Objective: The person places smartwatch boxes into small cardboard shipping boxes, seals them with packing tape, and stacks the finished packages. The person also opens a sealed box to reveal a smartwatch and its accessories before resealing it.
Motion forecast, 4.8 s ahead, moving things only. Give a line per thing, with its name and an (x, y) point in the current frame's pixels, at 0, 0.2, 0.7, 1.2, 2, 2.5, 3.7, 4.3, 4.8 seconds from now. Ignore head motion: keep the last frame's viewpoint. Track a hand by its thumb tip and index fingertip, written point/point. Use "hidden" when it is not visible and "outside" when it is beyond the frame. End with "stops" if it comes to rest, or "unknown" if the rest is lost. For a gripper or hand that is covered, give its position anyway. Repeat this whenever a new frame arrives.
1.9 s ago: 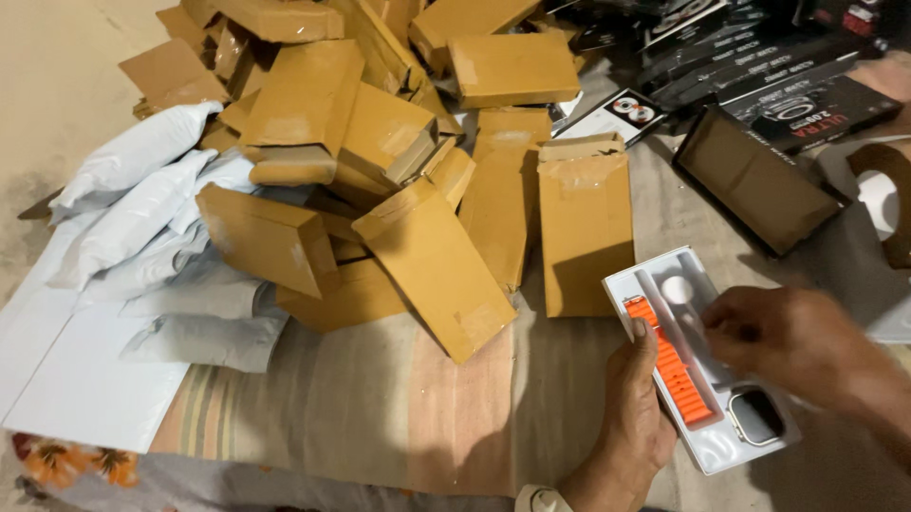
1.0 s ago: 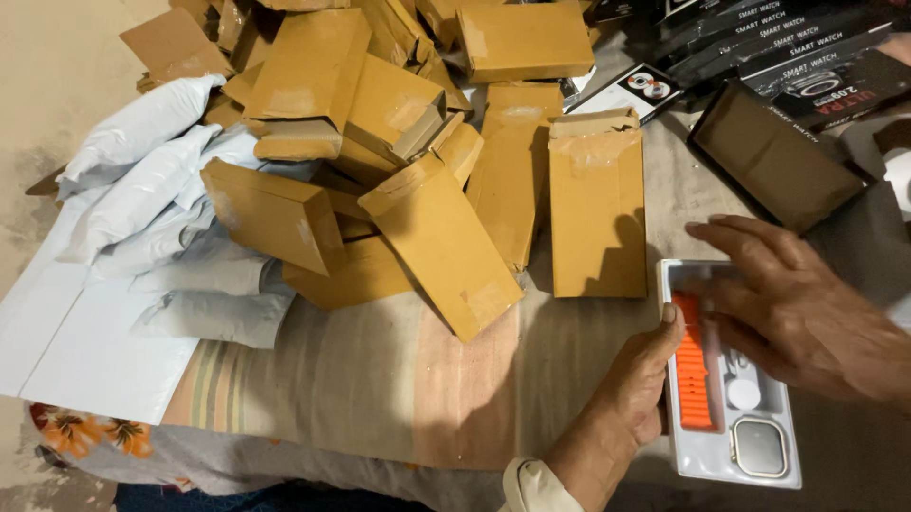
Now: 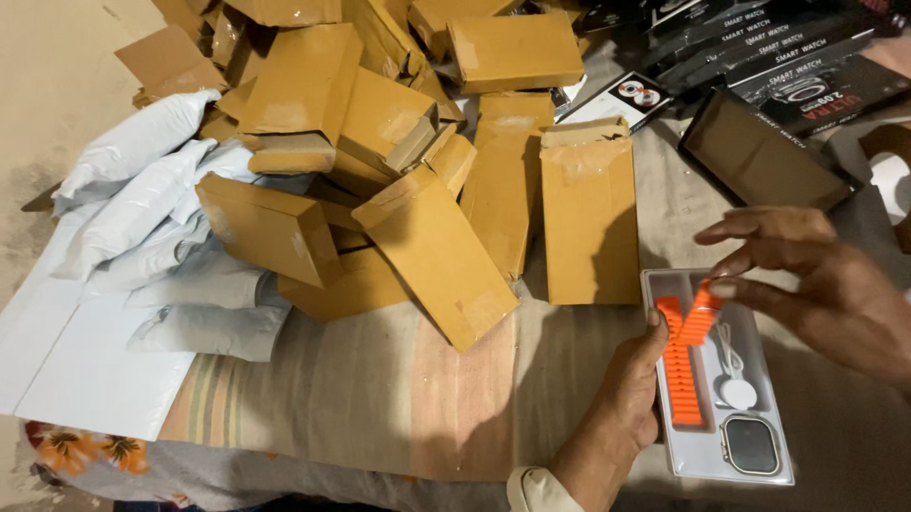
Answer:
white smartwatch tray: (716, 377) (717, 376) (722, 369) (720, 356) (703, 349) (712, 342) (720, 355) (733, 357) (743, 364)
orange watch strap piece: (700, 314) (716, 358) stops
white QR code leaflet: hidden hidden hidden hidden hidden (757, 307) (729, 358) (728, 342) (744, 341)
black Ultra smartwatch box lid: (766, 159) (766, 159) (766, 159) (766, 159) (766, 159) (766, 159) (766, 159) (695, 198) (710, 201)
left hand: (654, 317)/(699, 331) (650, 312)/(701, 327) (654, 308)/(704, 323) (649, 304)/(695, 298) (634, 300)/(681, 296) (646, 294)/(684, 284) (664, 297)/(690, 299) (731, 322)/(702, 307) (745, 332)/(714, 317)
right hand: (720, 301)/(715, 293) (720, 323)/(713, 315) (735, 302)/(723, 265) (749, 335)/(741, 329) (750, 330)/(741, 314) (811, 342)/(800, 348) (731, 286)/(688, 289) (723, 244)/(704, 232) (686, 244)/(695, 177)

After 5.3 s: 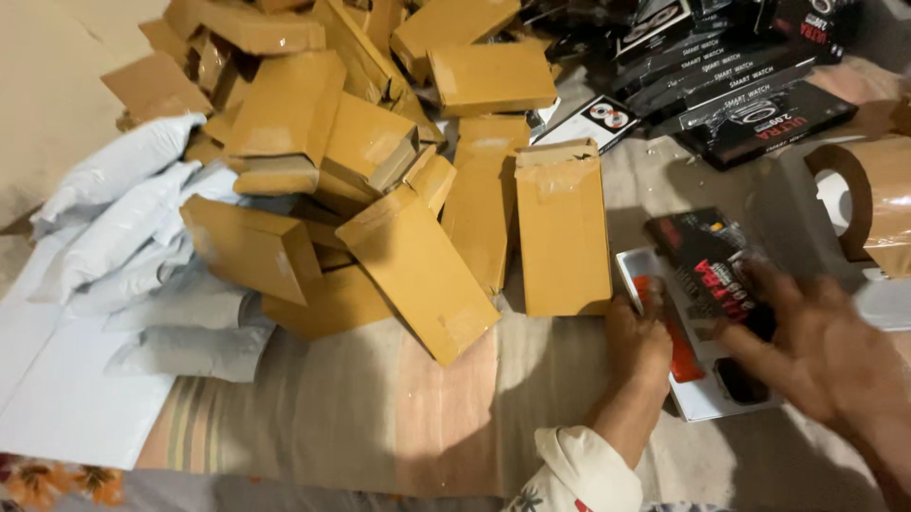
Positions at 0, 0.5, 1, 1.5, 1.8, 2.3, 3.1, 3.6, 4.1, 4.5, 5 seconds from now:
black Ultra smartwatch box lid: (716, 277) (686, 311) (729, 353) (756, 241) (715, 208) (715, 208) (693, 206) (862, 153) (788, 206) (641, 264) (680, 268)
small brown cardboard shipping box: (564, 230) (564, 230) (564, 230) (565, 242) (588, 240) (683, 273) (651, 313) (683, 303) (672, 321) (643, 283) (664, 294)
left hand: (653, 282)/(661, 296) (618, 276)/(639, 269) (651, 297)/(633, 277) (563, 223)/(502, 213) (582, 246)/(510, 215) (641, 314)/(614, 274) (581, 305)/(590, 283) (596, 291)/(632, 252) (607, 253)/(637, 234) (567, 251)/(567, 222) (600, 249)/(594, 228)
right hand: (726, 346)/(766, 272) (675, 372)/(691, 307) (752, 398)/(802, 360) (748, 271)/(752, 260) (700, 283)/(688, 289) (734, 224)/(735, 204) (700, 211)/(729, 213) (861, 184)/(841, 172) (778, 251)/(779, 218) (718, 268)/(747, 190) (750, 213)/(726, 179)

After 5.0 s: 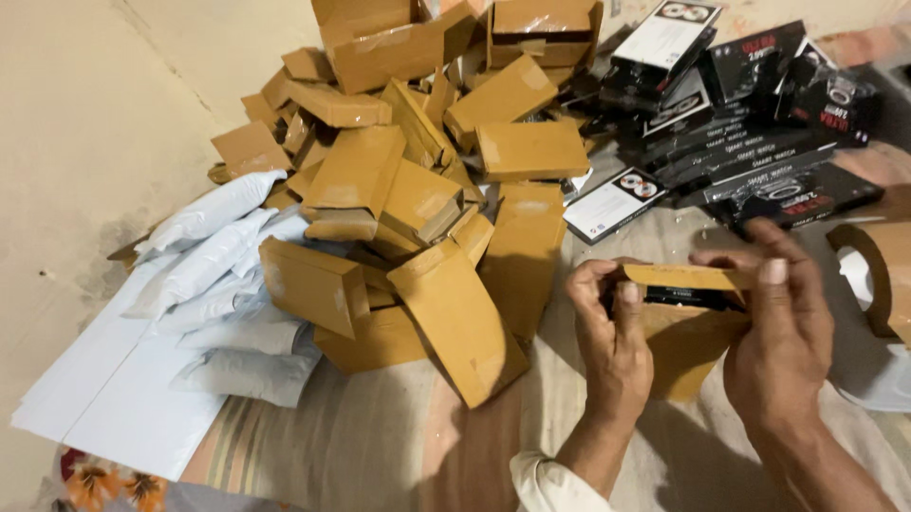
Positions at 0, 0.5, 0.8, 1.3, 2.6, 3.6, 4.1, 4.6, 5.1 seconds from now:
small brown cardboard shipping box: (686, 333) (680, 335) (677, 332) (679, 335) (678, 342) (675, 326) (679, 331) (659, 338) (662, 334)
left hand: (628, 288)/(624, 271) (628, 280)/(647, 275) (634, 295)/(641, 285) (628, 313)/(615, 287) (653, 309)/(660, 285) (645, 297)/(645, 283) (653, 309)/(639, 284) (643, 308)/(641, 287) (651, 315)/(601, 283)
right hand: (762, 267)/(741, 237) (727, 288)/(703, 290) (714, 312)/(693, 291) (723, 298)/(712, 283) (727, 301)/(705, 283) (685, 278)/(666, 268) (677, 282)/(653, 267) (682, 308)/(650, 274) (647, 292)/(624, 273)

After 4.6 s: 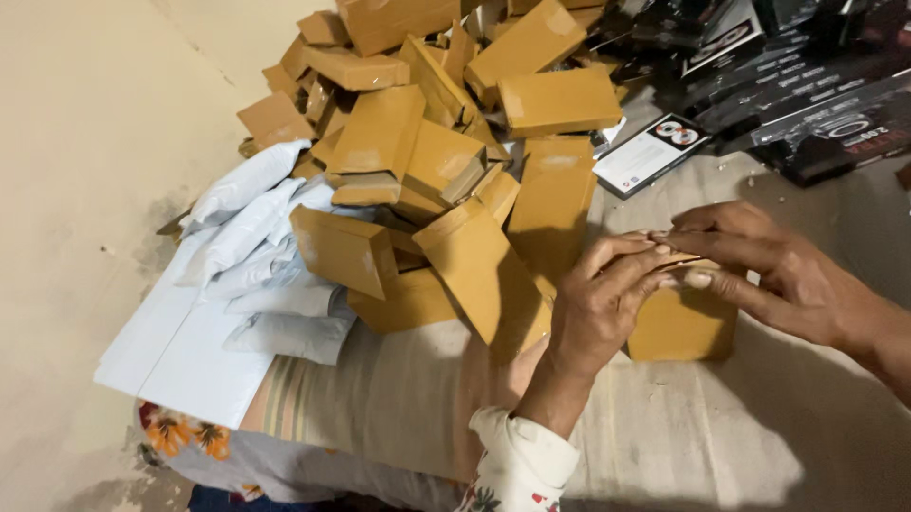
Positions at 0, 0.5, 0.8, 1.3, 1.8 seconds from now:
small brown cardboard shipping box: (683, 309) (684, 305) (682, 302) (674, 301) (639, 311)
left hand: (664, 279)/(662, 256) (674, 286)/(621, 253) (652, 282)/(622, 238) (643, 284)/(609, 246) (617, 282)/(590, 239)
right hand: (710, 278)/(674, 242) (670, 261)/(647, 241) (684, 256)/(658, 237) (711, 260)/(654, 240) (668, 329)/(637, 274)

